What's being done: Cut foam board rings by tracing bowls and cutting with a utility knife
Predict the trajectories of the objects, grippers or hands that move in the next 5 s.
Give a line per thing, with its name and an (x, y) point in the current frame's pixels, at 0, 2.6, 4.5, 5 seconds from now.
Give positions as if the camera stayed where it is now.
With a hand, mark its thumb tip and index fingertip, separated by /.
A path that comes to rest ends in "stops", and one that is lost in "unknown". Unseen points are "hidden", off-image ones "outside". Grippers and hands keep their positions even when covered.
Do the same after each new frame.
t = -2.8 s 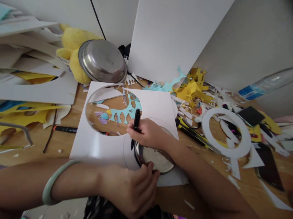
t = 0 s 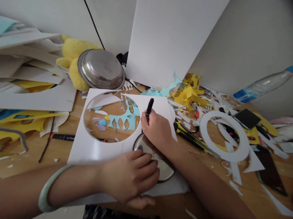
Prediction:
black pen: (148, 112) (179, 120) (243, 109) (202, 154)
small steel bowl: (155, 156) (155, 152) (224, 110) (230, 115)
left hand: (156, 204)/(155, 176) (152, 166)/(158, 163) (145, 195)/(136, 183) (135, 129)/(132, 134)
right hand: (143, 114)/(144, 117) (171, 116)/(170, 122) (222, 108)/(238, 107) (185, 135)/(183, 133)

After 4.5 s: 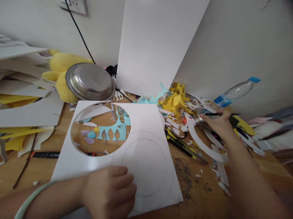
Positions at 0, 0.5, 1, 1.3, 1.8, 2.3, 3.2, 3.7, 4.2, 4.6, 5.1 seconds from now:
black pen: (222, 114) (189, 161) (169, 179) (168, 174) (167, 173) (168, 173) (169, 172) (208, 165) (193, 151) (188, 147) (188, 147)
white foam board with circular hole: (117, 159) (115, 157) (119, 168) (119, 167) (118, 167) (118, 167) (118, 167) (116, 164) (116, 155) stops
left hand: (135, 214)/(126, 200) (126, 140)/(123, 146) (133, 155)/(135, 158) (132, 155)/(134, 156) (132, 154)/(135, 155) (132, 155)/(134, 157) (133, 155)/(135, 156) (129, 150)/(129, 151) (125, 141)/(122, 144) stops
right hand: (205, 114)/(218, 113) (173, 144)/(171, 142) (151, 161)/(155, 162) (151, 160)/(155, 164) (150, 159)/(154, 163) (150, 158)/(155, 163) (151, 157)/(155, 162) (173, 143)/(176, 147) (167, 145)/(175, 150) (166, 142)/(173, 147) (166, 143)/(172, 147)

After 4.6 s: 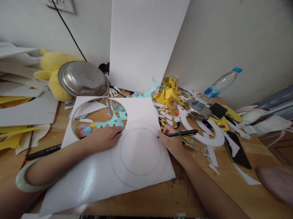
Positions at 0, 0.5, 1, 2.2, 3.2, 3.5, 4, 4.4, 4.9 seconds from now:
black pen: (179, 134) (179, 135) (178, 134) (192, 117) hidden hidden hidden hidden hidden
white foam board with circular hole: (113, 148) (113, 148) (113, 148) (114, 156) stops
yellow and black utility knife: (179, 137) (179, 137) (179, 137) (179, 137) (193, 129) (172, 112) (153, 120) stops
left hand: (120, 134)/(117, 138) (121, 134)/(117, 138) (120, 134)/(117, 138) (124, 144)/(122, 149) stops
right hand: (159, 132)/(166, 136) (160, 133)/(165, 136) (160, 134)/(165, 136) (192, 122)/(193, 119) (193, 136)/(193, 128) (174, 111)/(165, 111) (147, 119)/(149, 122) stops

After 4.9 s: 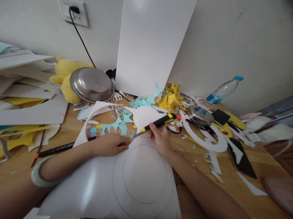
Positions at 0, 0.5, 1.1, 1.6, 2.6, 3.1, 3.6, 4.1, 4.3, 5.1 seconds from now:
white foam board with circular hole: (118, 158) (118, 158) (118, 158) (118, 158) (118, 160) (115, 160) (116, 161) (115, 164) stops
yellow and black utility knife: (157, 123) (157, 124) (157, 124) (157, 123) (158, 125) (157, 127) (159, 129) (160, 130) (160, 131) (161, 132)
left hand: (128, 147)/(126, 150) (128, 146)/(126, 150) (128, 147)/(126, 150) (128, 146)/(127, 150) (127, 148)/(126, 151) (125, 151)/(123, 156) (130, 150)/(127, 156) (129, 153)/(124, 156) (129, 153)/(123, 157) (128, 154)/(122, 157)
right hand: (150, 123)/(153, 126) (150, 124)/(153, 126) (146, 127)/(152, 127) (146, 126)/(151, 126) (147, 126)/(151, 131) (153, 127)/(153, 126) (153, 130)/(157, 136) (154, 131)/(159, 138) stops

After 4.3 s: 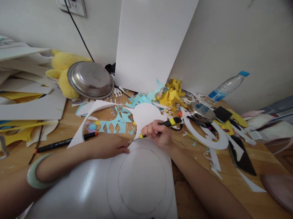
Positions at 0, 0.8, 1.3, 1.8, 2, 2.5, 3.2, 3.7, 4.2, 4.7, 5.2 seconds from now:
right hand: (154, 127)/(159, 134) (155, 129)/(159, 136) (156, 130)/(161, 138) (157, 129)/(162, 136) (159, 131)/(162, 138) (157, 125)/(161, 132) (155, 126)/(160, 134) (156, 126)/(159, 134) (157, 127)/(161, 135) stops

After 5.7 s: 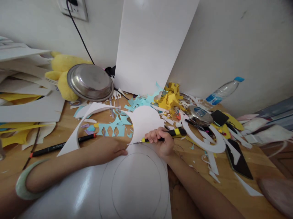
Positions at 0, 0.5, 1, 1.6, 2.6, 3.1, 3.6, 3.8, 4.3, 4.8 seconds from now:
white foam board with circular hole: (108, 165) (106, 167) (104, 170) (105, 170) (111, 158) (113, 155) stops
yellow and black utility knife: (163, 136) (163, 136) (162, 136) (164, 136) (162, 139) (169, 128) (162, 140) (162, 142) (160, 139) (159, 138)
left hand: (127, 151)/(121, 156) (126, 151)/(120, 156) (124, 152)/(119, 156) (123, 151)/(117, 157) (126, 143)/(125, 144) (130, 154)/(134, 149) (134, 158)/(136, 150) (136, 156)/(140, 146) (137, 155)/(142, 145) (136, 153)/(141, 145)
right hand: (158, 132)/(161, 141) (158, 133)/(161, 141) (158, 133)/(160, 141) (158, 133)/(159, 141) (164, 147)/(162, 137) (167, 131)/(167, 130) (158, 142)/(162, 144) (158, 143)/(162, 145) (158, 141)/(162, 142) (158, 140)/(161, 141)

